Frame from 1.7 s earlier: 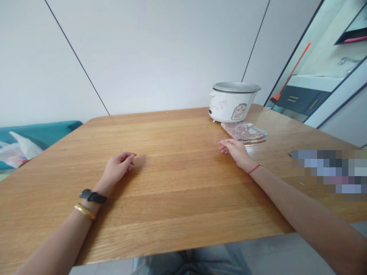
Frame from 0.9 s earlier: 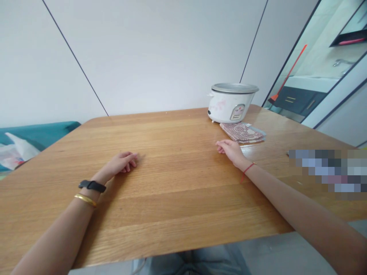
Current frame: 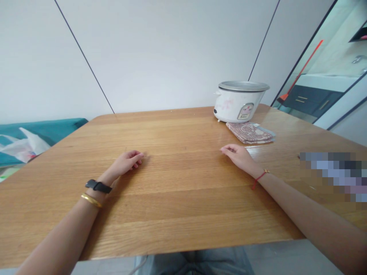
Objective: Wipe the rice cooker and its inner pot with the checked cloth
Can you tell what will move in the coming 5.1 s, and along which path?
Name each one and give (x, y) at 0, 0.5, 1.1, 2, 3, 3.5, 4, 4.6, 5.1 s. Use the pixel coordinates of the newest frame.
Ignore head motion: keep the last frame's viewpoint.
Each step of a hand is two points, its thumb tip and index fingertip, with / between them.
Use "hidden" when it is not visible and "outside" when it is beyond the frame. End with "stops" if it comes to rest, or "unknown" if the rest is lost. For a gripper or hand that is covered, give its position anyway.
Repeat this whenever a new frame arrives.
right hand: (221, 149)/(221, 153) (221, 150)/(221, 153) (221, 150)/(220, 152) (256, 141)/(253, 141) (242, 139)/(245, 142) (252, 141)/(255, 139) (250, 141)/(251, 141) (239, 139)/(239, 139) (245, 145)/(242, 143)

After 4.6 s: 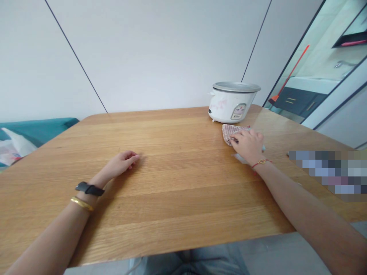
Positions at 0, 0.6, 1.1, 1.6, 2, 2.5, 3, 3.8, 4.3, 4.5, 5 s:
left hand: (143, 156)/(138, 160) (142, 157)/(138, 160) (142, 157)/(138, 159) (141, 157)/(138, 159) (142, 157)/(138, 160) (141, 157)/(138, 160) (137, 154)/(134, 157) (131, 153)/(129, 158) stops
right hand: (232, 138)/(232, 139) (238, 144)/(235, 143) (236, 143)/(240, 140) unknown

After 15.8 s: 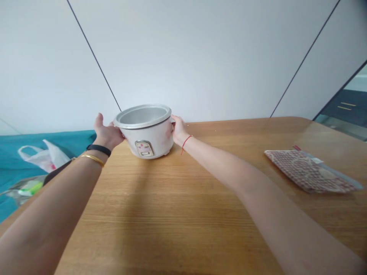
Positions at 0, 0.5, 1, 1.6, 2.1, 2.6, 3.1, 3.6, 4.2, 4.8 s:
red and white checked cloth: (310, 171) (310, 171) (267, 186) (136, 185) (136, 182) (136, 184) (136, 188) stops

